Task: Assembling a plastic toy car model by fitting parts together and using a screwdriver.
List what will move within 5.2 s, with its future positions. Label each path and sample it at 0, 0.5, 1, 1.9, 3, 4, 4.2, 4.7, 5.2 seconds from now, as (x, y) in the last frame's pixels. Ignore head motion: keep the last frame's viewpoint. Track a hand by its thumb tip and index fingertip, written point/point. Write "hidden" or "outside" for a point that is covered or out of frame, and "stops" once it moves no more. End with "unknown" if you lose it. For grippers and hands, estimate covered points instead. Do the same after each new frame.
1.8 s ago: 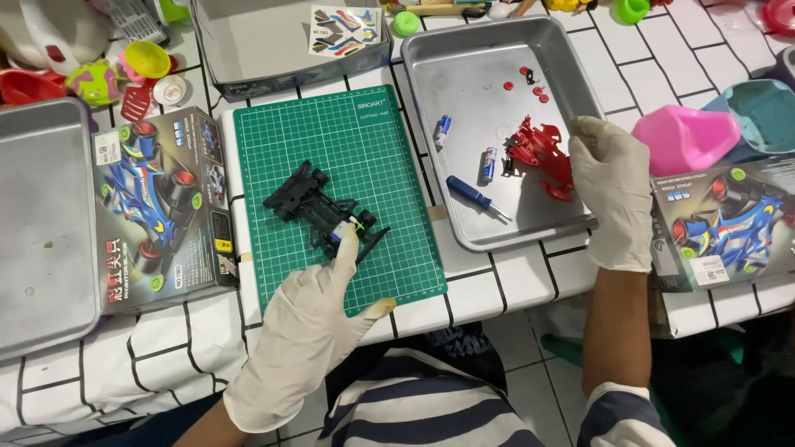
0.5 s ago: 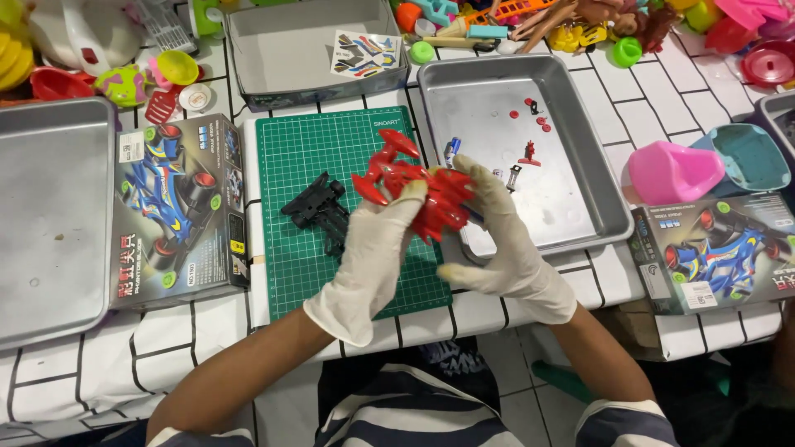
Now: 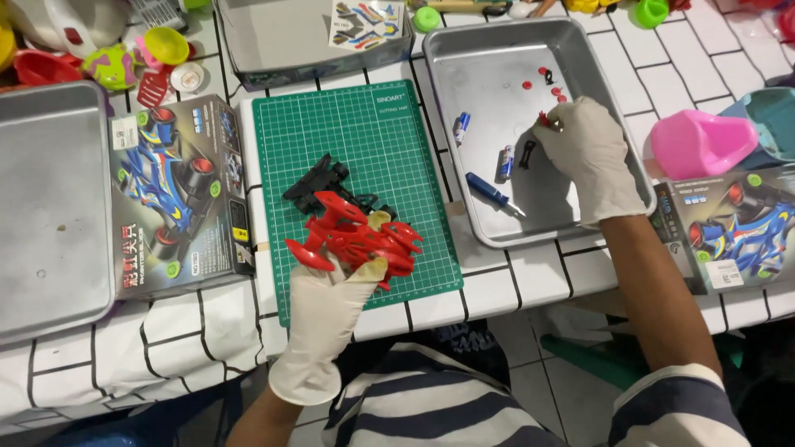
red car body shell: (355, 241) (386, 273) (394, 272) (390, 272) (388, 283) (404, 300) (409, 299) (418, 313) (401, 293)
small red spoiler piece: (545, 120) (459, 268) (413, 277) (422, 280) (427, 289) (450, 303) (458, 319) hidden hidden
left hand: (395, 256)/(359, 218) (394, 282)/(372, 246) (411, 272)/(366, 247) (412, 284)/(357, 240) (416, 287)/(379, 249) (427, 296)/(421, 254) (429, 301)/(430, 260) (457, 341)/(442, 288) (396, 302)/(392, 281)
right hand: (540, 132)/(549, 120) (460, 266)/(473, 258) (432, 288)/(422, 273) (438, 297)/(431, 289) (440, 295)/(458, 278) (452, 303)/(462, 291) (442, 333)/(455, 283) (459, 333)/(461, 298) (428, 308)/(440, 280)

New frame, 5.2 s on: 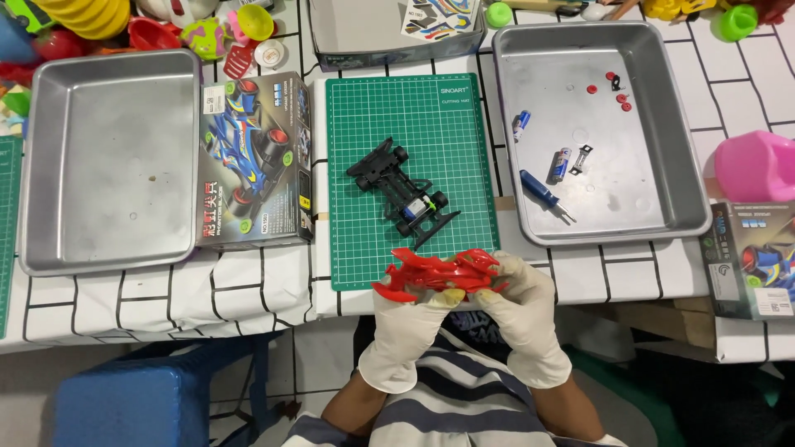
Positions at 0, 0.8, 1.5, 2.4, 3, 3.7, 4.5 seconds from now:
red car body shell: (437, 274) (420, 249) (485, 206) (428, 206) (429, 205) (429, 204) (422, 206)
black car chassis with wheels: (401, 191) (401, 191) (417, 207) (427, 211) (429, 210) (430, 209) (422, 209)
small red spoiler piece: hidden (475, 284) (535, 233) hidden hidden hidden hidden
left hand: (441, 276)/(437, 258) (415, 255)/(398, 286) (380, 211)/(356, 179) (408, 252)/(377, 149) (409, 247)/(375, 149) (407, 246)/(377, 151) (400, 248)/(374, 152)
right hand: (469, 286)/(483, 263) (460, 285)/(478, 267) (527, 238)/(542, 214) (469, 233)/(458, 199) (454, 237)/(438, 183) (452, 231)/(431, 189) (452, 234)/(427, 190)

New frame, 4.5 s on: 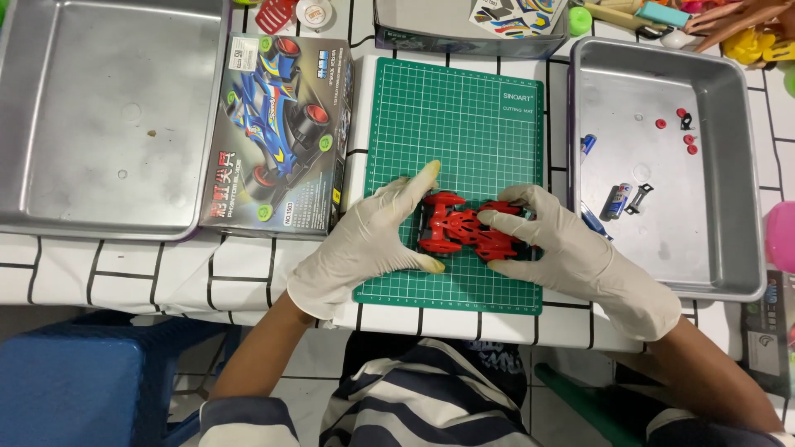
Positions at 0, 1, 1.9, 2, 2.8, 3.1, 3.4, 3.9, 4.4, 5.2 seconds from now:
red car body shell: (470, 228) (482, 229) (497, 216) (503, 214) (494, 237) (502, 231) (492, 222) (496, 227) (486, 230) (489, 219)
black car chassis with wheels: (466, 231) (495, 236) (530, 199) (534, 201) (514, 215) (519, 212) (511, 206) (515, 210) (511, 211) (510, 199)
small red spoiler piece: hidden (541, 234) hidden hidden (503, 250) (509, 242) (506, 235) (514, 240) (506, 238) (512, 227)
small black locking clip: (686, 120) (686, 120) (686, 120) (686, 120) (686, 120) (686, 120) (684, 119) (609, 182) hidden hidden
left hand: (440, 273)/(435, 162) (458, 280)/(474, 180) (473, 223)/(468, 166) (480, 235)/(472, 161) (506, 245)/(508, 188) (508, 223)/(514, 179) (499, 226)/(502, 178) (506, 232)/(507, 184) (509, 228)/(509, 186) (506, 225)/(503, 172)
right hand: (495, 264)/(482, 213) (560, 242)/(554, 230) (526, 240)/(576, 209) (525, 236)/(586, 204) (532, 287)/(568, 189) (687, 168)/(697, 145) (683, 127)/(678, 127) (599, 201)/(615, 184) (517, 229)/(524, 222) (527, 244)/(512, 203)

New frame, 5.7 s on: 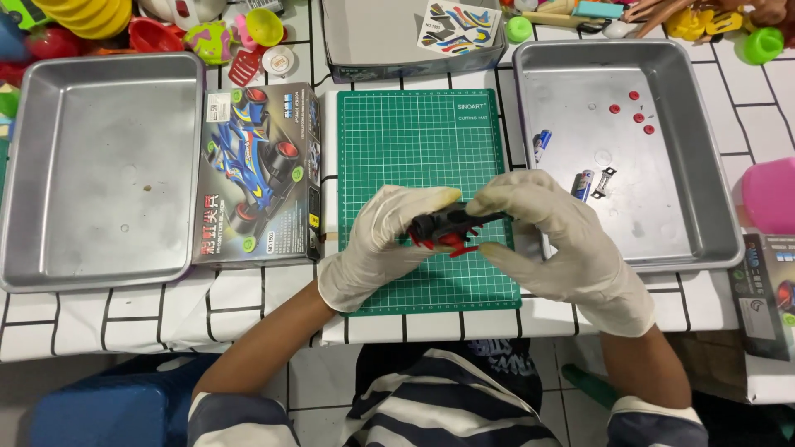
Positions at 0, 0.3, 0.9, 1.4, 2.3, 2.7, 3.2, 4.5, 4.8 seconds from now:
red car body shell: (445, 242) (438, 253) (447, 250) (448, 194) (464, 212) (460, 236) (458, 240) (438, 203) (425, 199)
black car chassis with wheels: (450, 223) (447, 236) (446, 237) (434, 171) (452, 186) (448, 208) (458, 214) (421, 179) (401, 164)
small red spoiler piece: (463, 251) (461, 261) (468, 260) hidden hidden (477, 233) (485, 230) (460, 196) (441, 176)
small black locking clip: hidden hidden hidden hidden hidden hidden hidden (582, 200) (600, 200)
left hand: (470, 237)/(457, 193) (469, 242)/(460, 201) (468, 240)/(460, 204) (460, 203)/(428, 151) (471, 205)/(455, 165) (479, 229)/(458, 175) (465, 218)/(457, 183) (444, 205)/(409, 138) (414, 191)/(401, 135)
right hand: (477, 241)/(479, 200) (475, 242)/(455, 218) (464, 242)/(455, 220) (588, 178)/(595, 141) (517, 209)/(520, 195) (478, 227)/(485, 206) (466, 228)/(486, 206) (590, 189)/(611, 174) (621, 212)/(613, 186)

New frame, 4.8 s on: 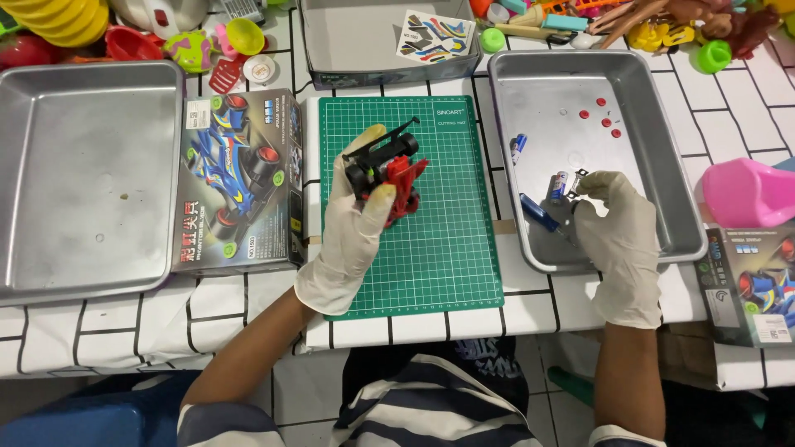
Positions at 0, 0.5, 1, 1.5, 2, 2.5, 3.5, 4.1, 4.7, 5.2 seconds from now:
red car body shell: (400, 189) (433, 226) (456, 216) (606, 207) (602, 201) stops
black car chassis with wheels: (379, 161) (419, 221) (422, 228) (415, 207) (416, 206) (415, 206) (419, 203) (427, 200) (423, 195) (416, 199)
small red spoiler piece: (416, 169) (449, 178) (482, 186) (648, 167) hidden hidden (623, 160) stops
narrow black bracket: (578, 181) (578, 181) (578, 181) (578, 181) (583, 182) (588, 183) (445, 204) (429, 211) (431, 208) hidden
left hand: (391, 186)/(379, 134) (410, 176)/(455, 180) (389, 179)/(453, 189) (386, 164)/(437, 175) (391, 166)/(438, 173) (391, 166)/(435, 177) (414, 191)/(415, 167) (416, 200)/(414, 167) (422, 209)/(411, 167) (415, 199)/(406, 171)
right hand: (590, 208)/(583, 184) (425, 231)/(456, 168) (448, 222)/(485, 186) (612, 197)/(642, 160) (564, 199)/(575, 147) (620, 188)/(591, 169) (450, 214)/(458, 210) (429, 222)/(459, 196) (431, 221)/(470, 191) (414, 229)/(454, 184)

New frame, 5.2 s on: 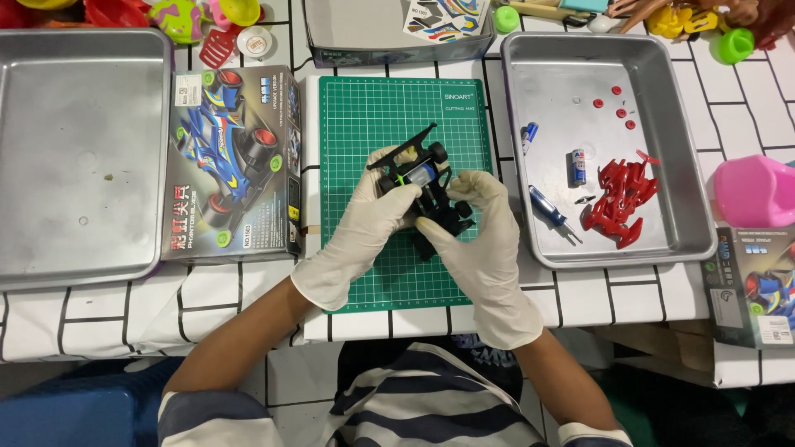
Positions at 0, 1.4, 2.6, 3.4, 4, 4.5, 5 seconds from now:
red car body shell: (620, 201) (620, 201) (630, 194) (469, 208) (448, 222) stops
black car chassis with wheels: (422, 190) (430, 190) (445, 222) (436, 229) (435, 221) stops
small red spoiler piece: (647, 156) (647, 156) (650, 150) (501, 161) (464, 174) (452, 178) hidden
left hand: (421, 190)/(412, 160) (425, 215)/(419, 153) (430, 210)/(447, 186) (427, 205)/(439, 195) (432, 199)/(440, 186) (433, 198)/(440, 179) (427, 201)/(440, 177)
right hand: (419, 221)/(464, 176) (429, 223)/(459, 187) (617, 191)/(666, 133) (467, 211)/(486, 162) (447, 231)/(454, 172) (442, 228)/(452, 171) (442, 229)/(443, 174)

